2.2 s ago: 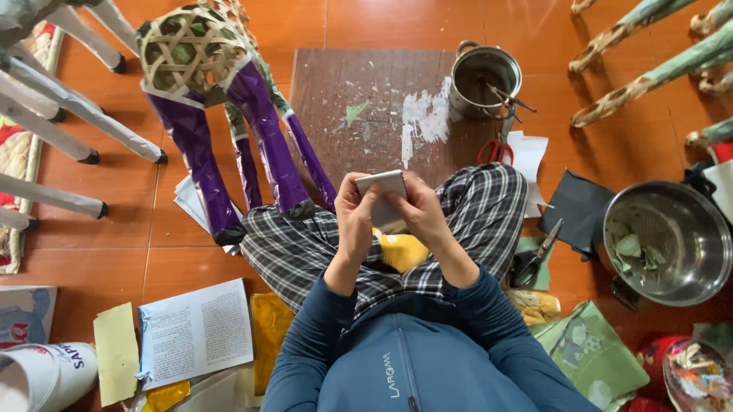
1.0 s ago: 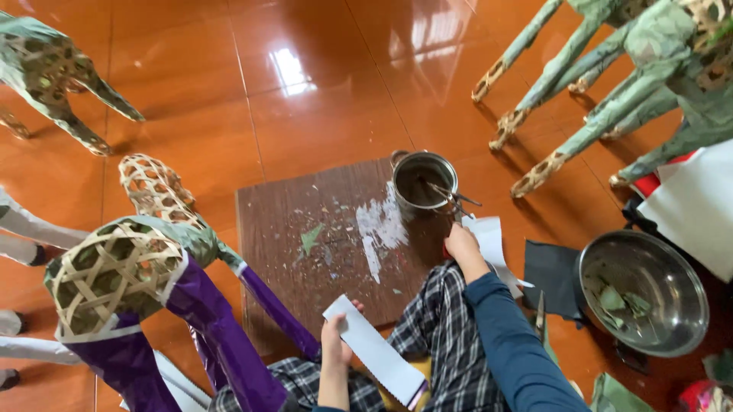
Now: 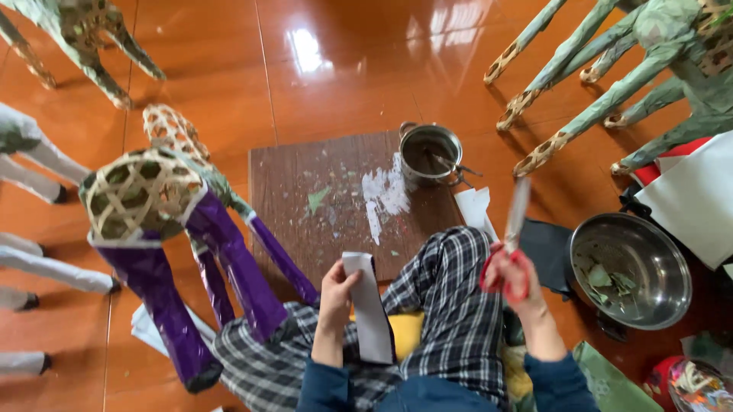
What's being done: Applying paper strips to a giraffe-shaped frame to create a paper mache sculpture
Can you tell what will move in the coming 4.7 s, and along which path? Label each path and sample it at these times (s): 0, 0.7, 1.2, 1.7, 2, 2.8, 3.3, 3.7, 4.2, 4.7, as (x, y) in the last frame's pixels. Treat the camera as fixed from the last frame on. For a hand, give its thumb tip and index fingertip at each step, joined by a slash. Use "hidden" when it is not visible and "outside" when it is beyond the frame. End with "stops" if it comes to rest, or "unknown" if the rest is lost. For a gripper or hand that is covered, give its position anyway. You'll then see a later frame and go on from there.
red-handled scissors: (511, 250) (457, 364) (471, 326) (432, 312) (391, 379) (436, 356) (404, 244) (394, 213) (407, 219) (407, 219)
stack of serrated paper strips: (369, 309) (388, 321) (401, 320) (383, 307) (356, 314) (367, 329) (341, 326) (331, 304) (355, 257) (369, 251)
left hand: (364, 272)/(356, 259) (389, 318)/(391, 289) (408, 320)/(406, 297) (364, 300)/(384, 310) (348, 285)/(354, 277) (367, 330)/(372, 325) (346, 299)/(348, 284) (331, 275)/(342, 278) (361, 280)/(357, 277) (360, 277)/(356, 270)
right hand: (500, 255)/(492, 248) (475, 376)/(444, 368) (458, 335)/(447, 315) (406, 320)/(414, 306) (395, 379)/(376, 375) (470, 357)/(421, 373) (392, 252)/(394, 250) (385, 226)/(393, 216) (357, 218)/(353, 213) (462, 174)/(460, 172)

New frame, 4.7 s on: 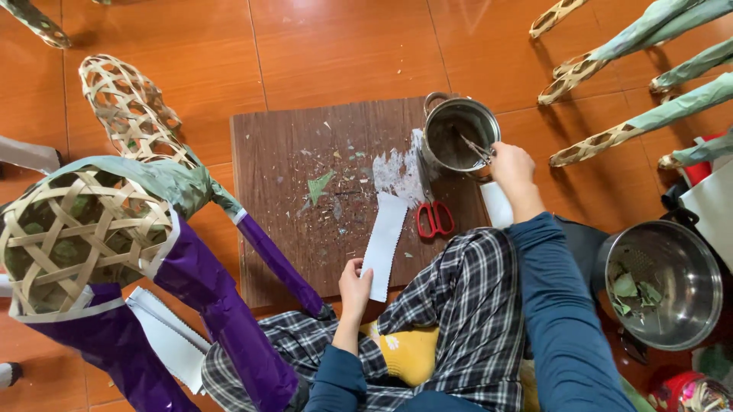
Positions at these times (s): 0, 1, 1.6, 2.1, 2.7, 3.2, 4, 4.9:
purple paper strip with white back: hidden (359, 242) (339, 242) (347, 235) (346, 246) (347, 243) (338, 245) (137, 325)
thin wooden glue stick: (481, 152) (434, 195) (328, 224) (363, 313) (338, 231) (384, 208) (459, 171) (459, 171)
left hand: (373, 271)/(367, 262) (350, 269)/(348, 266) (347, 270)/(342, 271) (354, 267)/(355, 266) (352, 275)/(351, 276) (361, 294)/(361, 286) (352, 278)/(351, 277) outside
right hand: (496, 156)/(493, 152) (444, 202)/(434, 204) (369, 253)/(349, 235) (400, 344)/(385, 325) (368, 257)/(353, 241) (406, 209)/(400, 196) (378, 267)/(372, 264) (222, 246)/(217, 247)

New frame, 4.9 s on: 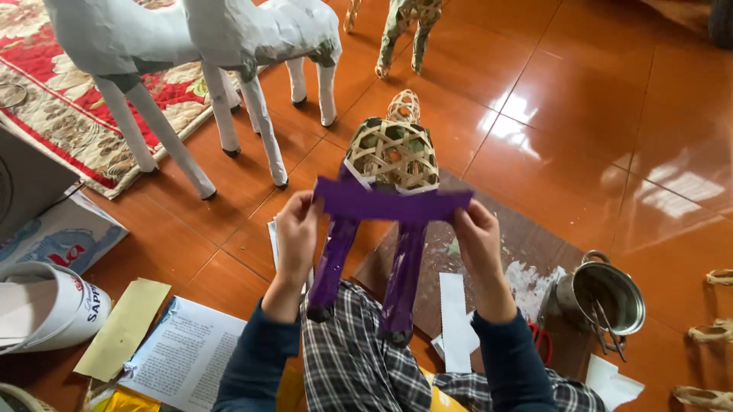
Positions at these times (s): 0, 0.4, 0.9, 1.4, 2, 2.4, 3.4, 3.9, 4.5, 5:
purple paper strip with white back: (392, 205) (385, 188) (385, 184) (388, 183) (380, 170) stops
purple paper strip with white back: (454, 320) (454, 320) (454, 320) (454, 320) (454, 320) (454, 320) (457, 286) (455, 280) (451, 275) (450, 283)
thin wooden glue stick: (599, 328) (599, 328) (599, 328) (599, 328) (599, 328) (599, 328) (630, 316) (592, 303) (522, 293) (473, 273)
left hand: (323, 199)/(331, 200) (327, 173)/(338, 183) (333, 170)/(339, 176) (325, 156)/(343, 165) (263, 170)/(277, 163) (471, 355)/(477, 342) (456, 317)/(454, 281) (445, 311)/(447, 301) (439, 334)/(444, 309) (430, 325)/(445, 321)
right hand: (453, 210)/(451, 208) (449, 193)/(442, 198) (445, 188)/(441, 198) (451, 199)/(450, 176) (460, 256)/(461, 239) (485, 318)/(482, 310) (638, 333)/(638, 331) (581, 336)/(590, 329) (523, 309)/(520, 297) (484, 310)/(477, 294)

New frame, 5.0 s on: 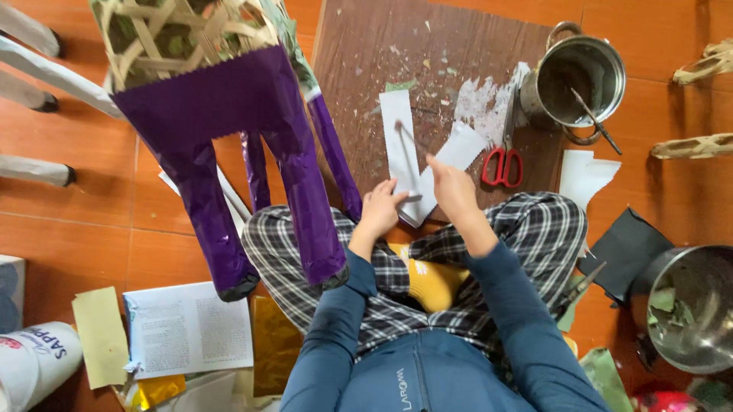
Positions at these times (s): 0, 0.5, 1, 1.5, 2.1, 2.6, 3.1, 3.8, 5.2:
purple paper strip with white back: (400, 149) (403, 139) (404, 137) (407, 141) (384, 146) (370, 217) (169, 52) (172, 41) (183, 56)
thin wooden glue stick: (413, 140) (419, 211) (420, 140) (470, 129) (555, 111) stops
left hand: (394, 207)/(407, 194) (389, 201)/(405, 184) (410, 209)/(407, 185) (418, 217)/(408, 189) (375, 180)/(375, 171) (316, 273)/(307, 270) (60, 95)/outside (69, 78)/(48, 34) (65, 93)/(113, 65)
right hand: (439, 173)/(427, 159) (447, 240)/(434, 223) (441, 175)/(433, 156) (466, 143)/(461, 125) (500, 145)/(498, 134) (399, 185)/(397, 176) (281, 7)/(276, 8) (264, 12)/(252, 1) (285, 77)/(285, 42)

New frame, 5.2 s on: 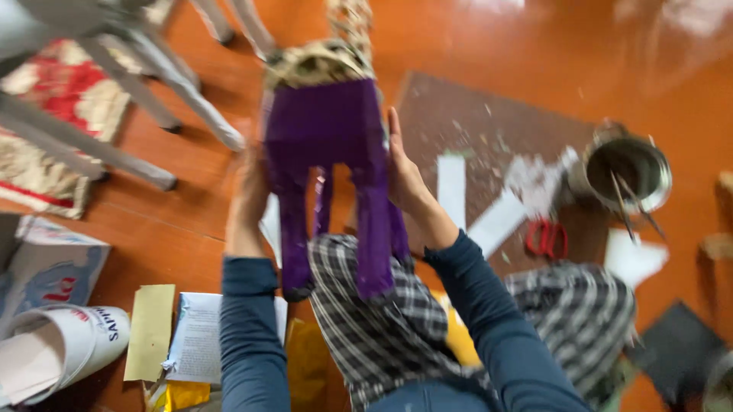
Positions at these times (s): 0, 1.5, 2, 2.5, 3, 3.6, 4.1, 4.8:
purple paper strip with white back: (322, 111) (336, 105) stops
purple paper strip with white back: (451, 191) (464, 185) (467, 184) (466, 191) (463, 192) (456, 194) (460, 200) (483, 217)
thin wooden glue stick: (622, 206) (622, 206) (640, 179) (603, 185) (473, 187) (473, 263) (502, 254) (490, 200)
left hand: (240, 125)/(268, 110) (448, 238)/(435, 241) (455, 239)/(445, 227) (459, 235)/(440, 216) (462, 224)/(453, 225) (450, 229)/(451, 229) (451, 234)/(451, 234) (460, 262)/(451, 243)
right hand: (392, 136)/(395, 110) (457, 235)/(460, 241) (650, 195)/(650, 190) (599, 218)/(597, 208) (496, 221)/(489, 207) (498, 303)/(490, 286) (519, 293)/(512, 276) (499, 236)/(490, 218)

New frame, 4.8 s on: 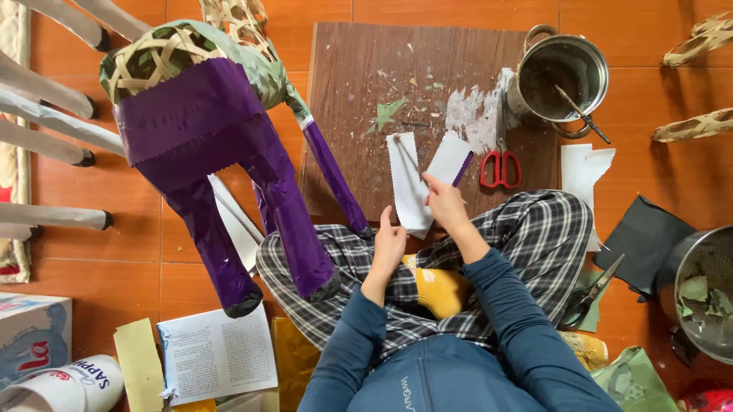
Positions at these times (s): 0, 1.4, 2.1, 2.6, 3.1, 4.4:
purple paper strip with white back: (407, 181) (358, 222) (181, 91) (184, 95) (180, 100) (164, 64)
thin wooden glue stick: (411, 160) (551, 127) stops
left hand: (402, 227)/(391, 210) (279, 293)/(262, 294) (108, 155)/(78, 111) (122, 149)/(115, 110) (132, 153)/(134, 119) (140, 152)/(150, 135)
right hand: (432, 191)/(421, 176) (402, 185)/(396, 177) (254, 65)/(230, 31) (254, 82)/(226, 54) (250, 102)/(226, 73) (270, 96)/(260, 63)

